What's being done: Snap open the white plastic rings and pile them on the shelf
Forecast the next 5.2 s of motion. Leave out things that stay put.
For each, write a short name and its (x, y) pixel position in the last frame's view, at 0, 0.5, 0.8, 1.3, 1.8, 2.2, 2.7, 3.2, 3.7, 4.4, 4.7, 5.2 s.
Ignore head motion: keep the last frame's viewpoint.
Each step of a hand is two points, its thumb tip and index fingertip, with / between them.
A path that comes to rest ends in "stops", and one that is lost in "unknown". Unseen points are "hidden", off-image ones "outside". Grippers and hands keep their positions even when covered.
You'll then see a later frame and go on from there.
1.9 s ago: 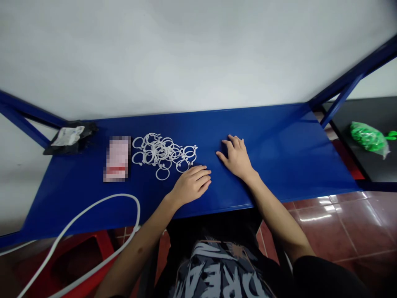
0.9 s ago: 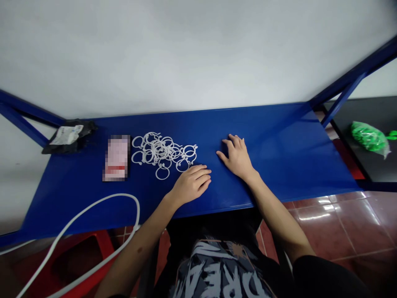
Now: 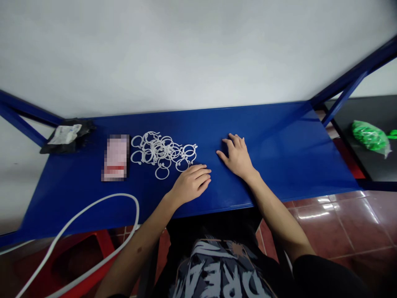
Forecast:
white plastic ring: (182, 165) (182, 165) (182, 165) (182, 165) hidden hidden hidden (204, 167) (203, 166) stops
left hand: (208, 179)/(212, 177) (209, 179)/(212, 177) (209, 179)/(212, 177) (208, 179)/(213, 177) (195, 164)/(189, 153) (192, 164)/(191, 160) (191, 164)/(193, 161) (197, 168)/(204, 168) (198, 169)/(201, 167) (198, 166)/(200, 164) (197, 168)/(200, 166) (198, 169)/(200, 168)
right hand: (218, 151)/(223, 140) (218, 151)/(223, 140) (218, 151)/(223, 140) (218, 151)/(223, 140) (218, 151)/(223, 140) (218, 151)/(223, 140) (219, 151)/(223, 140) (208, 164)/(201, 157) (206, 165)/(202, 161) (205, 168)/(201, 165) (205, 169)/(202, 169) (203, 170)/(202, 169)

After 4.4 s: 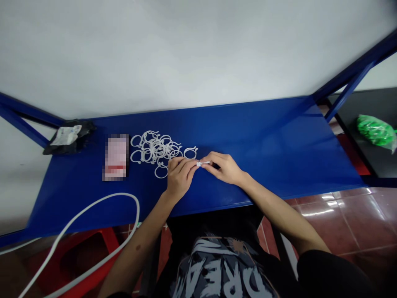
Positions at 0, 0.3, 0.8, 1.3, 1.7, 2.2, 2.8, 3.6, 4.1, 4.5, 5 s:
white plastic ring: (201, 164) (200, 165) (199, 166) (235, 134) (249, 134) stops
white plastic ring: (190, 153) (190, 153) (190, 153) (190, 154) (199, 158) (204, 158) (203, 161) (201, 166) (202, 166) (223, 141) (229, 140)
white plastic ring: hidden hidden hidden hidden (190, 155) (190, 155) (190, 155) (190, 155) (190, 155) (190, 155) (199, 156)
left hand: (196, 165)/(198, 163) (196, 167)/(199, 164) (198, 168)/(200, 166) (193, 162)/(194, 159) (198, 166)/(201, 164) (200, 170)/(203, 164) (197, 167)/(200, 162) (197, 167)/(201, 165) (199, 169)/(203, 170) (195, 163)/(194, 156) (197, 164)/(200, 162)
right hand: (204, 167)/(200, 163) (203, 168)/(201, 167) (202, 168)/(201, 168) (234, 137)/(234, 137) (222, 143)/(223, 137) (208, 157)/(208, 157) (206, 166)/(203, 165) (204, 167)/(203, 166) (204, 168)/(204, 170) (220, 144)/(221, 144) (227, 140)/(229, 137)

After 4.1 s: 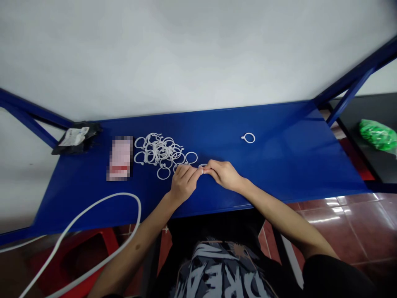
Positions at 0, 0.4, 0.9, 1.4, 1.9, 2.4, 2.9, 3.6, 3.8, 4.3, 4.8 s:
white plastic ring: (203, 168) (224, 144) (231, 143) (225, 144) (243, 136) stops
white plastic ring: (191, 157) (192, 157) (201, 159) (203, 165) (201, 168) (202, 167) (203, 167) (200, 169) (201, 171) (221, 146) (238, 134)
left hand: (200, 171)/(204, 172) (197, 165)/(195, 159) (198, 166)/(201, 164) (200, 169)/(202, 165) (198, 167)/(199, 167) (199, 167)/(198, 168) (199, 167)/(197, 165) (198, 167)/(200, 170) (197, 169)/(200, 173) (187, 161)/(187, 155) (185, 161)/(185, 158)
right hand: (205, 170)/(205, 173) (222, 147)/(222, 147) (228, 143)/(230, 140) (225, 147)/(224, 149) (237, 141)/(239, 138) (209, 163)/(207, 161) (207, 166)/(203, 164) (203, 170)/(201, 171) (204, 173)/(202, 175) (218, 150)/(218, 150) (234, 140)/(232, 136)

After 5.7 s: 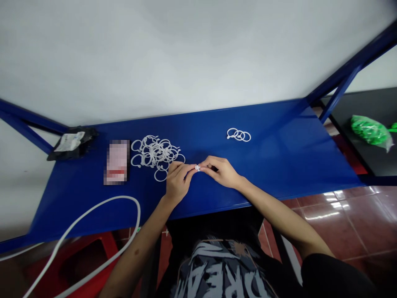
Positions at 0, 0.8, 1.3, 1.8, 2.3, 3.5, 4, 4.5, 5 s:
white plastic ring: (198, 167) (230, 138) (232, 143) stops
white plastic ring: (180, 160) (180, 160) (197, 163) (201, 161) (201, 170) (248, 145) stops
white plastic ring: hidden hidden hidden hidden hidden (200, 145) (202, 147) (202, 152) (234, 140)
white plastic ring: hidden hidden hidden hidden hidden hidden (177, 153) (177, 153) (187, 150)
left hand: (195, 169)/(197, 166) (187, 164)/(184, 161) (193, 168)/(198, 170) (194, 168)/(194, 162) (195, 170)/(197, 168) (196, 148)/(197, 146) (198, 146)/(200, 145) (199, 153)/(205, 152) (195, 157)/(205, 153)
right hand: (201, 170)/(199, 168) (228, 142)/(226, 139) (206, 161)/(203, 155) (207, 165)/(201, 154) (201, 169)/(201, 169) (208, 147)/(205, 139) (204, 148)/(204, 149) (204, 155)/(202, 156) (231, 136)/(238, 137)

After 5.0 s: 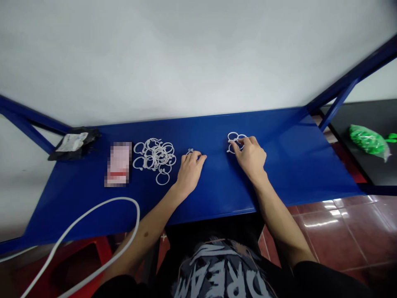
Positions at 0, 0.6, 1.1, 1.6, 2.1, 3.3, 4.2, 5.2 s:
white plastic ring: (190, 154) (206, 155) (208, 159) (209, 162) (209, 162) (208, 163) (235, 147) (241, 145)
tangled bunch of white rings: hidden hidden hidden hidden hidden hidden (166, 151) (202, 162)
left hand: (198, 161)/(208, 157) (210, 165)/(213, 172) (205, 157)/(206, 155) (207, 163)/(209, 164) (206, 161)/(209, 162) (206, 164)/(210, 166) (170, 149)/(173, 141) (204, 161)/(208, 158)
right hand: (234, 141)/(240, 142) (210, 156)/(209, 157) (210, 159)/(208, 158) (211, 163)/(205, 163) (212, 163)/(206, 163) (211, 165)/(208, 168) (226, 147)/(227, 145) (205, 169)/(203, 162)

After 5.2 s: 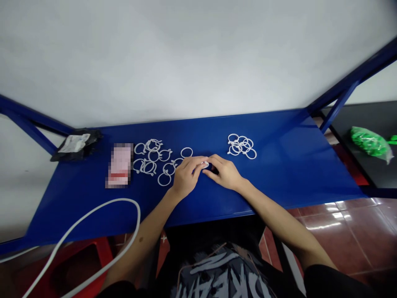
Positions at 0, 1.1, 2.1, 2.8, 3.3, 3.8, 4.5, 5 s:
tangled bunch of white rings: (202, 164) (200, 165) (205, 162) (202, 168) (205, 170) (205, 169) (204, 162) (191, 154)
white plastic ring: hidden hidden hidden hidden hidden hidden (208, 160) (215, 156)
left hand: (203, 163)/(208, 159) (194, 158)/(201, 155) (205, 169)/(213, 168) (199, 161)/(203, 156) (202, 168)/(209, 163) (203, 166)/(208, 157) (202, 163)/(207, 159) (188, 154)/(191, 150)
right hand: (205, 171)/(203, 163) (204, 172)/(209, 167) (204, 169)/(214, 168) (208, 164)/(212, 162) (209, 164)/(211, 163) (209, 165)/(210, 163) (213, 162)/(206, 159) (216, 156)/(212, 153)

